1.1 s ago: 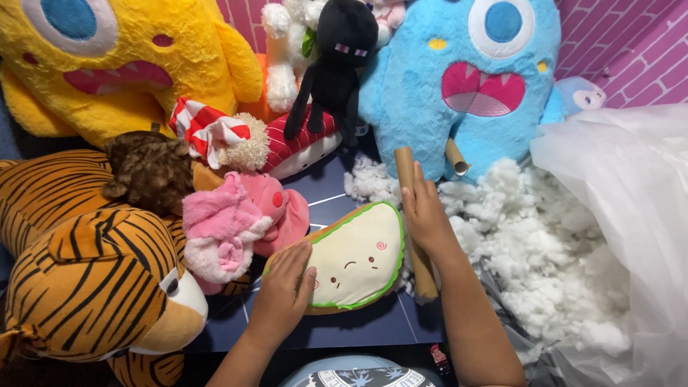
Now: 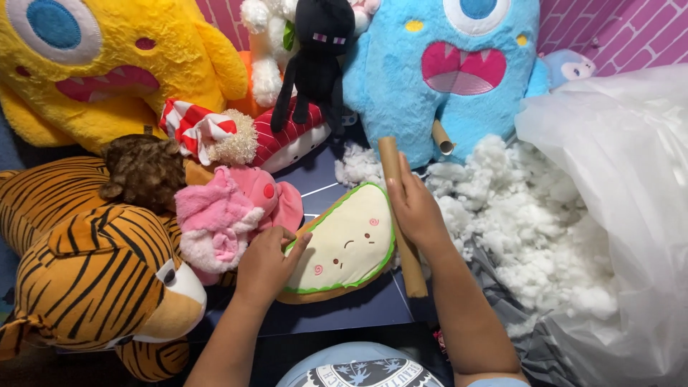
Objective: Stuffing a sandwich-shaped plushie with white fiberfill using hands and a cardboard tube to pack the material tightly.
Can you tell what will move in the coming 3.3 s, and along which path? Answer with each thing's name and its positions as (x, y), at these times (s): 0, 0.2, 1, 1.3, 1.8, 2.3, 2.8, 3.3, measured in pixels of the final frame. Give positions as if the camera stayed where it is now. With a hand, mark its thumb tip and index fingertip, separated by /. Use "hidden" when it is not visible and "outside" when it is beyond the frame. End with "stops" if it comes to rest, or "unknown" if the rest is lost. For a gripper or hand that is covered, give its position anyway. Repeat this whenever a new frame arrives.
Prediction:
sandwich-shaped plushie: (335, 247) (334, 245) (329, 225) (338, 235) (343, 241) (337, 247) (335, 247) (335, 239)
long cardboard tube: (402, 217) (387, 248) (404, 240) (355, 236) (520, 184) (385, 179) (382, 203) (379, 301)
left hand: (312, 239)/(292, 238) (340, 243)/(310, 223) (321, 276)/(313, 257) (320, 268)/(304, 246) (326, 290)/(304, 242) (326, 293)/(310, 247) (325, 292)/(308, 246) (316, 286)/(273, 243)
right hand: (384, 182)/(395, 151) (364, 221)/(372, 186) (390, 220)/(398, 180) (341, 235)/(336, 198) (561, 163)/(554, 164) (371, 168)/(381, 175) (373, 189)/(380, 194) (373, 299)/(367, 281)

